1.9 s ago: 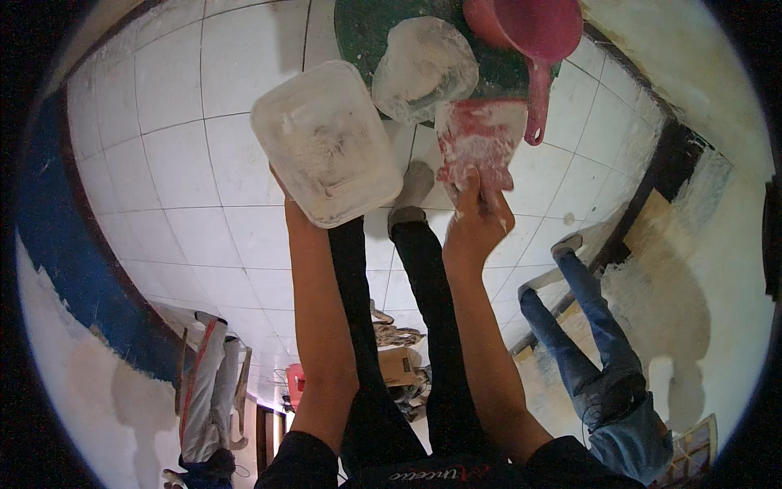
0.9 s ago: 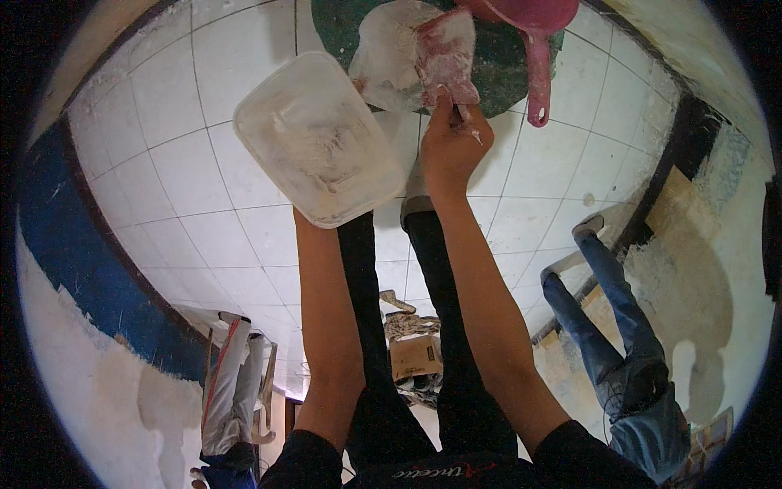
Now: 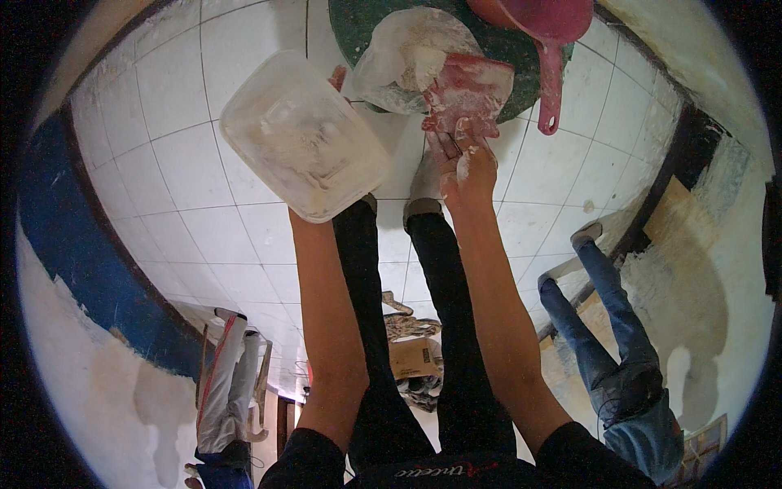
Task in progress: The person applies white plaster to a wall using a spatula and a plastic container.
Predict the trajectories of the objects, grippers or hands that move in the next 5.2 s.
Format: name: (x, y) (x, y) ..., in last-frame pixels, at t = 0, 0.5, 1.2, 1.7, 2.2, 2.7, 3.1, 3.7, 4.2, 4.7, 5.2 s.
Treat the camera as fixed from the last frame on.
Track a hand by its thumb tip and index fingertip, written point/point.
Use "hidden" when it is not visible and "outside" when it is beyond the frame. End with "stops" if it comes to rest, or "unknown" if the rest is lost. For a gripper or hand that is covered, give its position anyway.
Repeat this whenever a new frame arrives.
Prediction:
white rectangular plastic container: (304, 136) (294, 129) (372, 119) (414, 129) (391, 113) (361, 80) (365, 68) (370, 70) (383, 69) (398, 67) (396, 68)
red plastic spatula: (469, 93) (471, 115) (381, 184) (416, 127) (417, 102) (384, 55) (389, 33) (388, 40) (405, 39) (422, 42) (421, 41)
pink plastic water dipper: (542, 16) (542, 16) (542, 16) (542, 16) (542, 16) (559, 1) (609, 25) (580, 67) (600, 58) (619, 39) (619, 55)
left hand: (271, 121)/(313, 86) (240, 142)/(277, 97) (299, 118)/(336, 89) (338, 109)/(371, 91) (318, 116)/(339, 95) (276, 103)/(316, 67) (280, 93)/(316, 53) (299, 93)/(324, 51) (313, 83)/(334, 51) (308, 81)/(350, 46) (313, 77)/(345, 41)
right hand: (465, 121)/(460, 112) (473, 156)/(466, 145) (405, 217)/(403, 191) (449, 159)/(459, 154) (570, 79)/(564, 77) (546, 79)/(540, 84) (557, 158)/(549, 166) (519, 192)/(525, 203) (527, 182)/(538, 193) (539, 162)/(546, 176) (545, 178)/(549, 192)

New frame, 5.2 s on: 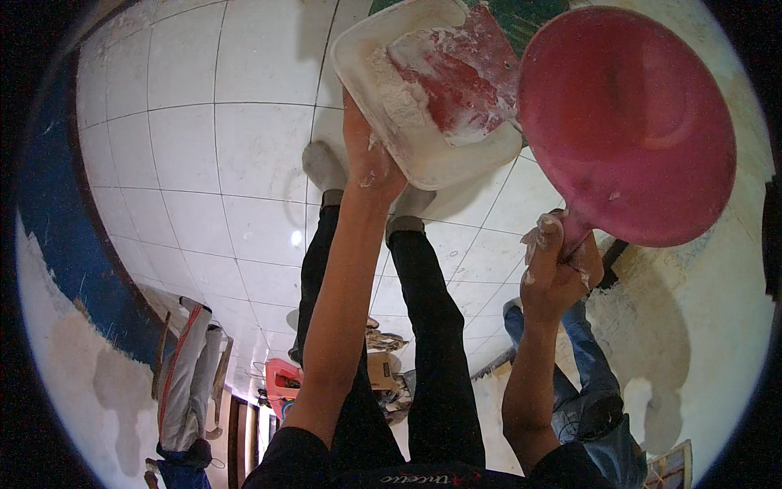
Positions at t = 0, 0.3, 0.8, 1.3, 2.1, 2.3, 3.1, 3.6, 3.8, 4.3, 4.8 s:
white rectangular plastic container: (428, 93) (429, 97) (379, 79) (381, 89) (527, 341) (597, 466) hidden hidden hidden hidden hidden
red plastic spatula: (456, 73) (463, 81) (409, 65) (413, 69) (648, 454) hidden hidden hidden hidden hidden hidden
pink plastic water dipper: (626, 127) (643, 127) (579, 55) (564, 45) (682, 65) stops
left hand: (352, 84)/(385, 56) (362, 91)/(376, 72) (308, 87)/(333, 57) (296, 95)/(319, 63) (308, 365)/(471, 205) outside/(616, 396) unknown
right hand: (543, 212)/(543, 224) (580, 219)/(569, 224) (560, 98)/(558, 121) (551, 99)/(545, 99) (668, 440)/(715, 405) unknown

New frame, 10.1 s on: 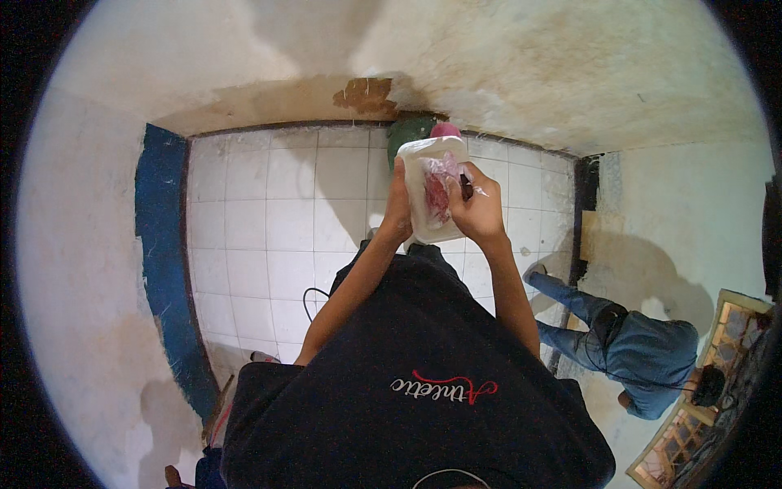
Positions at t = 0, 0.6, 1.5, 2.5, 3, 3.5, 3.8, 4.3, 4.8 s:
red plastic spatula: (442, 187) (442, 189) (443, 188) (447, 188) (445, 191) (448, 192) (447, 186) (454, 195) (461, 177)
right hand: (456, 177)/(457, 168) (456, 180)/(456, 173) (453, 184)/(453, 175) (458, 183)/(458, 175) (461, 182)/(461, 177) (460, 185)/(461, 178) (460, 184)/(461, 182) (473, 206)/(477, 199) (484, 206)/(489, 201)

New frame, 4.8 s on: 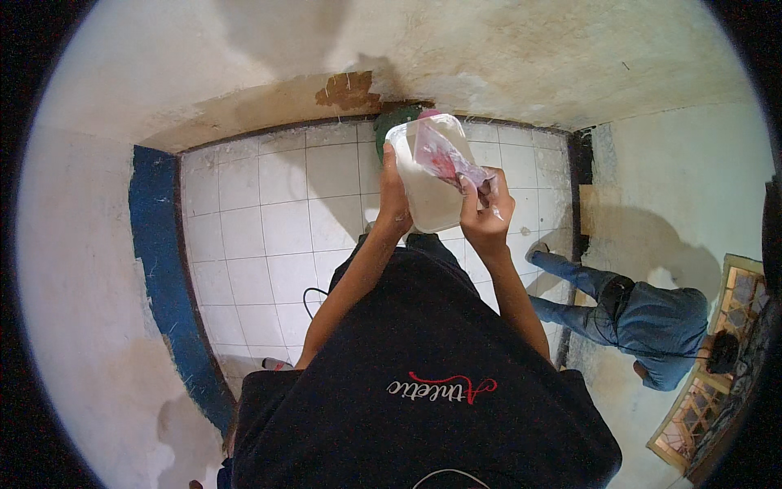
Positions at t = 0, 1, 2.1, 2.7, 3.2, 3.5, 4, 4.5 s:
white rectangular plastic container: (430, 172) (430, 174) (441, 171) (439, 169) (440, 157) (434, 156) (438, 155) (440, 160)
red plastic spatula: (447, 155) (447, 159) (473, 144) (482, 127) (474, 169) (494, 184) (525, 120) (483, 133)
left hand: (385, 146)/(421, 142) (384, 149)/(417, 146) (395, 131)/(433, 133) (388, 139)/(430, 134) (389, 124)/(439, 120) (385, 122)/(430, 118) (388, 119)/(429, 118) (389, 128)/(426, 121)
right hand: (474, 181)/(479, 176) (465, 187)/(471, 188) (500, 169)/(501, 160) (510, 157)/(505, 146) (517, 184)/(504, 174) (529, 203)/(520, 188) (557, 134)/(550, 130) (510, 129)/(507, 146)

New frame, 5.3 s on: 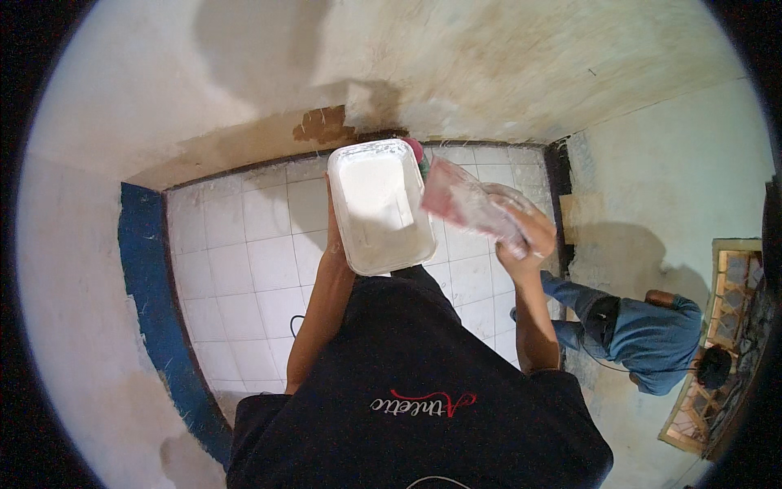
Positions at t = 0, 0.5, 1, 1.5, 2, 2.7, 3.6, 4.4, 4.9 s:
white rectangular plastic container: (381, 207) (384, 213) (361, 205) (353, 201) (290, 163) (287, 155) (257, 152) (274, 153) (284, 154)
red plastic spatula: (464, 200) (422, 210) (481, 202) (384, 182) (421, 173) (357, 149) (391, 74) (259, 70) (263, 75)
left hand: (328, 178)/(372, 163) (332, 187)/(372, 177) (300, 172)/(353, 161) (295, 163)/(346, 153) (235, 125)/(294, 118) (226, 123)/(282, 110) (197, 118)/(252, 101) (218, 122)/(281, 106) (227, 123)/(286, 106)
right hand: (506, 212)/(500, 199) (475, 235)/(459, 216) (503, 216)/(498, 203) (416, 161)/(410, 166) (448, 151)/(443, 154) (417, 190)/(379, 144) (449, 68)/(440, 53) (288, 62)/(266, 31) (291, 57)/(271, 30)

